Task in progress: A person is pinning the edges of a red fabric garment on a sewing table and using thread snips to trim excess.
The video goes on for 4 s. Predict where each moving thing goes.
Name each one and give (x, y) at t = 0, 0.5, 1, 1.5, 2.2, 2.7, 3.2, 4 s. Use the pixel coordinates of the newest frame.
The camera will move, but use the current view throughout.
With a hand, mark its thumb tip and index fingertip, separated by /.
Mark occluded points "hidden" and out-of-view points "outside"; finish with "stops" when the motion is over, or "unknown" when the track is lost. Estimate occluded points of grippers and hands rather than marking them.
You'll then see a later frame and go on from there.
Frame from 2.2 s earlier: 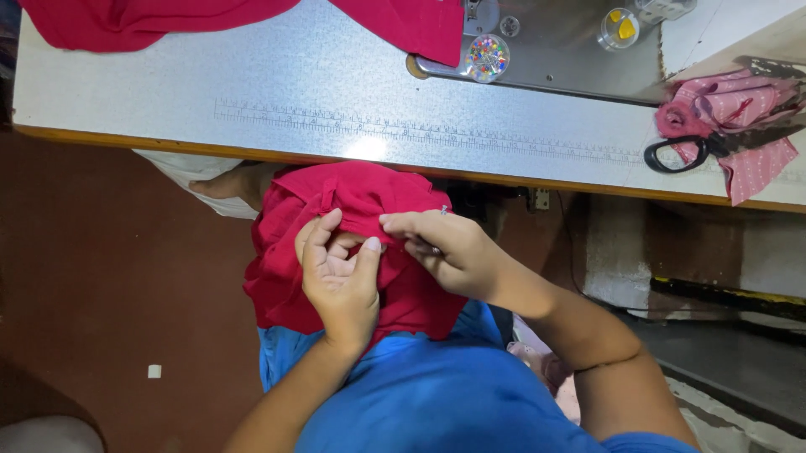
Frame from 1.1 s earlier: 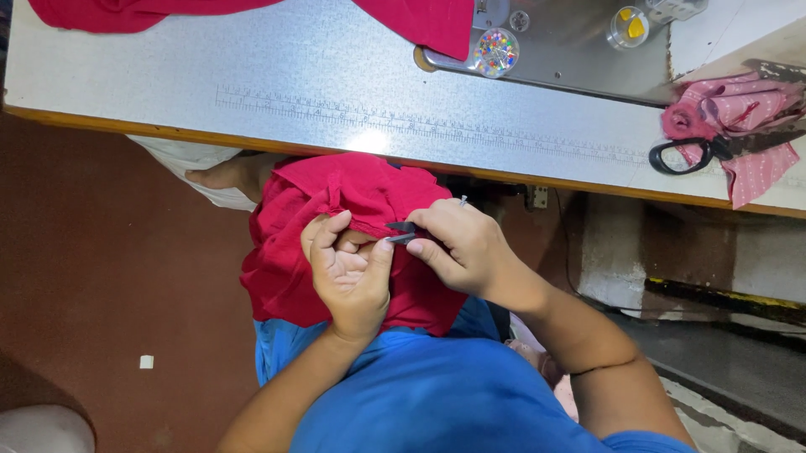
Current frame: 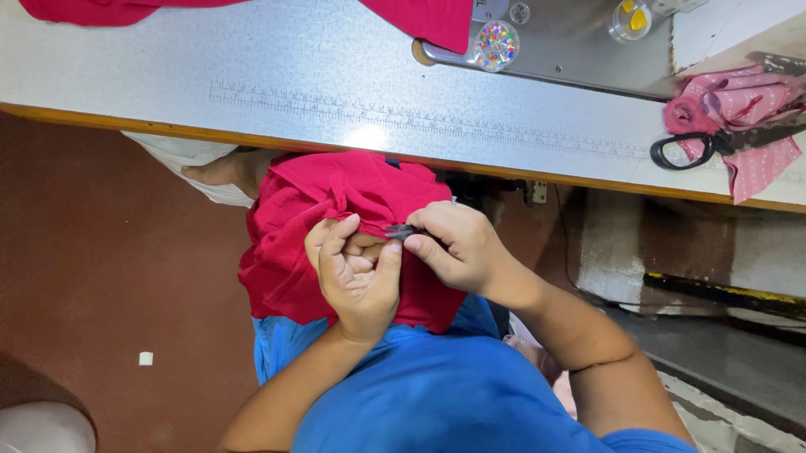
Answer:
left hand: (390, 240)/(351, 218) (382, 242)/(352, 223) (385, 240)/(360, 222) (388, 241)/(361, 223) (363, 241)/(328, 206) (359, 234)/(352, 235) (371, 235)/(357, 195) (376, 232)/(356, 196)
right hand: (405, 237)/(405, 233) (408, 236)/(409, 227) (406, 236)/(407, 227) (404, 237)/(404, 233) (409, 234)/(413, 237) (415, 236)/(427, 234) (407, 230)/(412, 227) (398, 229)/(400, 226)

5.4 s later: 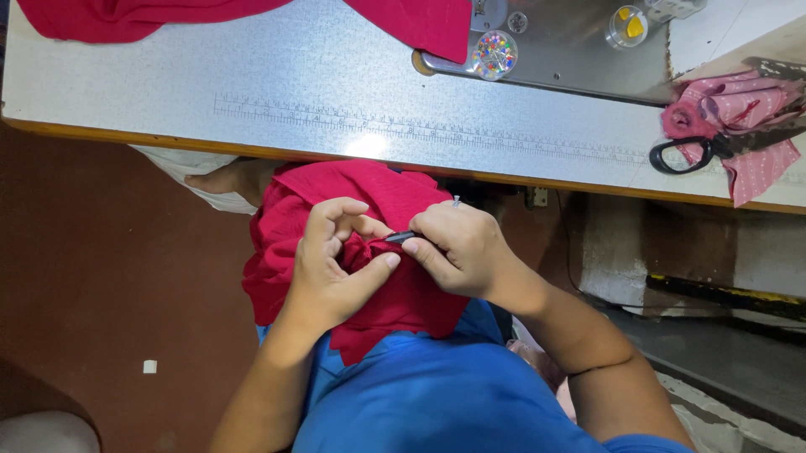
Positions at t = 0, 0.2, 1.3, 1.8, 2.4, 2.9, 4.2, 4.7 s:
red fabric garment: (360, 258) (360, 257) (361, 258) (360, 258) (362, 259) (362, 259) (355, 254) (385, 251)
red thread snips: (404, 237) (404, 235) (406, 238) (403, 237) (404, 240) (404, 243) (392, 234) (589, 157)
left hand: (395, 255)/(367, 206) (383, 250)/(361, 209) (391, 258)/(366, 213) (376, 247)/(360, 213) (383, 252)/(367, 215) (387, 258)/(367, 218) (373, 288)/(379, 291) (376, 275)/(383, 272)
right hand: (406, 238)/(411, 241) (406, 240)/(412, 239) (409, 239)/(416, 242) (405, 242)/(410, 240) (404, 243)/(409, 244) (405, 250)/(413, 248) (404, 234)/(395, 232) (554, 157)/(559, 171)

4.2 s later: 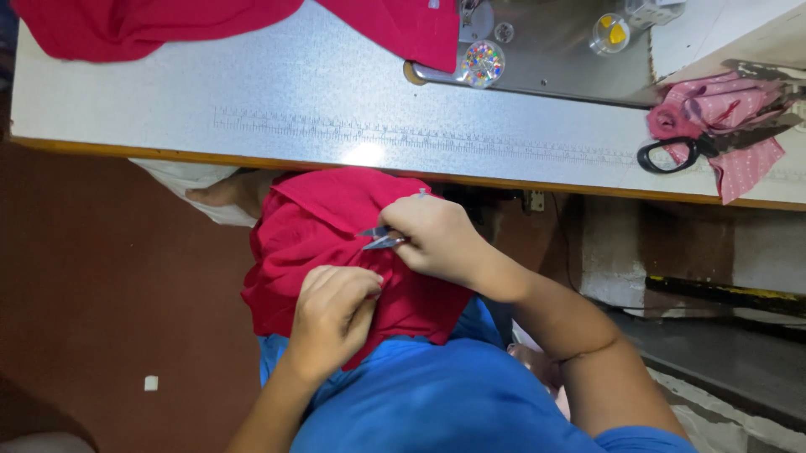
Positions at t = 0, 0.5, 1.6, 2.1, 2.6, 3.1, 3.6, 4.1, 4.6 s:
red fabric garment: (353, 258) (382, 254) (374, 255) (376, 259) (366, 257) (353, 253) (358, 258) (361, 256) (355, 261)
red thread snips: (388, 238) (603, 154) (544, 128) (555, 128) stops
left hand: (371, 291)/(377, 294) (373, 277)/(380, 275) (363, 262)/(372, 242) (375, 249)/(369, 223) (308, 298)/(300, 304) (423, 324)/(393, 280) (354, 264)/(357, 246) (362, 254)/(346, 235) (338, 291)/(334, 284)
right hand: (400, 238)/(391, 236) (542, 159)/(548, 173) (524, 144)/(537, 111) (436, 241)/(440, 234) (472, 276)/(455, 255) (432, 226)/(430, 220) (430, 229)/(427, 223) (434, 242)/(433, 242) (437, 243)/(434, 235)

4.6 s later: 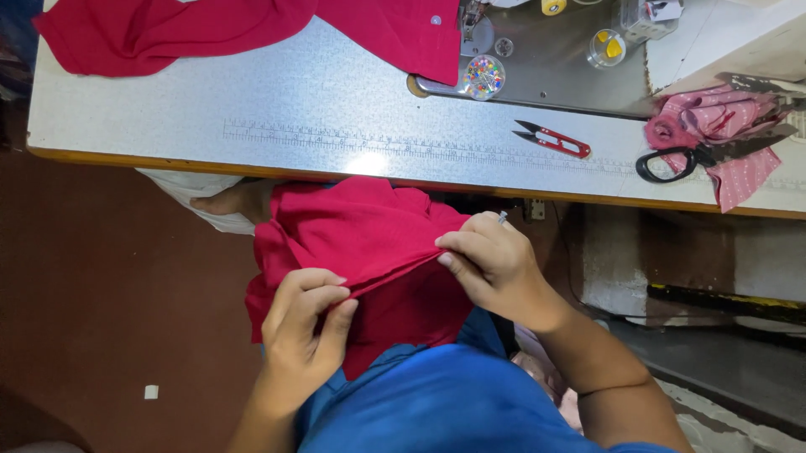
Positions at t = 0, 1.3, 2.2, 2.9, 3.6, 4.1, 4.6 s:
round clear container of colorful pins: (484, 77) (484, 77) (484, 77) (469, 86) (471, 79) (466, 78) (632, 78)
left hand: (346, 299)/(343, 292) (358, 256)/(350, 241) (357, 248)/(343, 230) stops
right hand: (444, 252)/(440, 244) (395, 244)/(393, 237) (488, 126)/(480, 120) (463, 79)/(466, 76) (482, 65)/(475, 70) (474, 75)/(482, 78) (496, 65)/(504, 80)

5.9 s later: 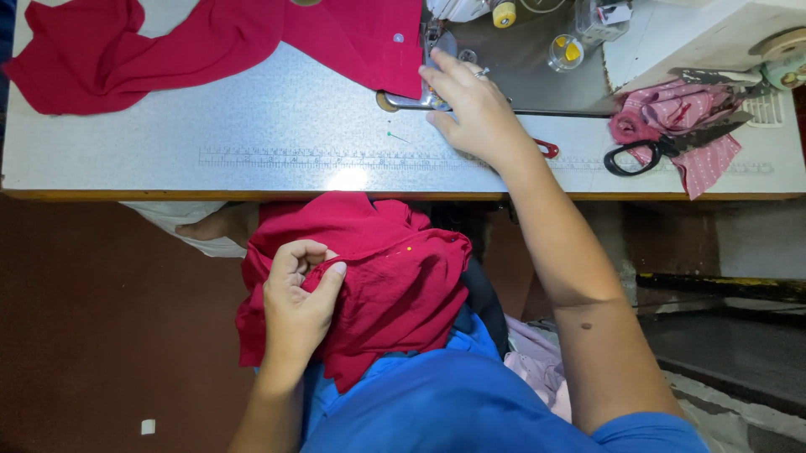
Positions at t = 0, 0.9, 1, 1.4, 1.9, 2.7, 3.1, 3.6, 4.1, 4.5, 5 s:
green-headed sewing pin: (393, 136) (393, 136) (393, 136) hidden hidden (346, 262) (346, 268) (350, 268) (354, 269) stops
left hand: (338, 264)/(325, 251) (333, 261)/(318, 248) (335, 261)/(318, 245) (334, 265)/(317, 249) (334, 265)/(315, 250) (326, 271)/(301, 250) (325, 271)/(299, 250) (324, 278)/(299, 255) (321, 275)/(308, 253) (335, 275)/(317, 250) (328, 282)/(305, 251)
right hand: (432, 113)/(423, 68) (514, 93)/(510, 69) (445, 126)/(437, 115) (390, 131)/(394, 133) (392, 214)/(386, 222) (352, 256)/(348, 259) (349, 260)/(346, 265) (346, 272)/(348, 270) (364, 263)/(360, 268) (362, 266)/(358, 272) (358, 267)/(360, 276)

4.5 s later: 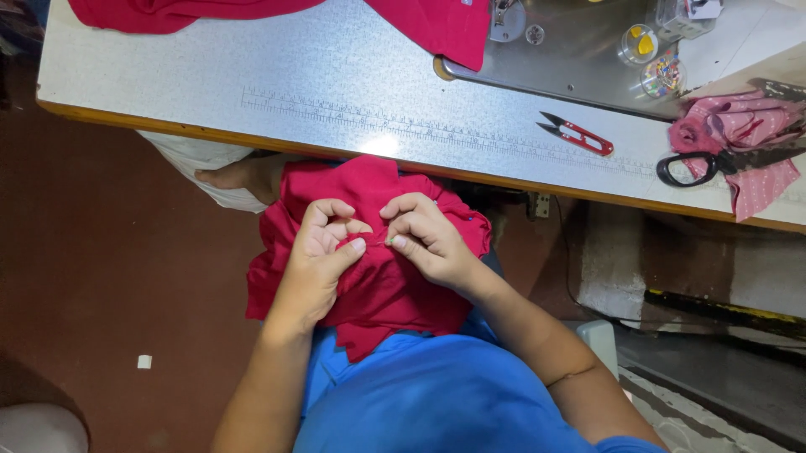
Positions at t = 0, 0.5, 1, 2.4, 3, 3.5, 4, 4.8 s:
red fabric garment: (368, 253) (368, 254) (368, 253) (363, 246) (363, 246) (363, 246) (391, 254) (407, 204)
red fabric sleeve piece: (258, 8) (258, 8) (258, 8) outside outside outside stops
green-headed sewing pin: (382, 244) (385, 241) hidden (374, 247) (374, 247) (374, 247) (374, 247) (294, 60)
left hand: (364, 241)/(349, 213) (356, 248)/(338, 212) (357, 257)/(334, 226) (241, 224)/(214, 193) (276, 228)/(246, 196) (279, 274)/(256, 218) (341, 300)/(317, 217) (265, 57)/(251, 58)
right hand: (394, 237)/(388, 242) (393, 237)/(392, 246) (374, 251)/(381, 254) (334, 40)/outside outside (396, 127)/(382, 100) (510, 232)/(497, 217) (558, 135)/(566, 86)

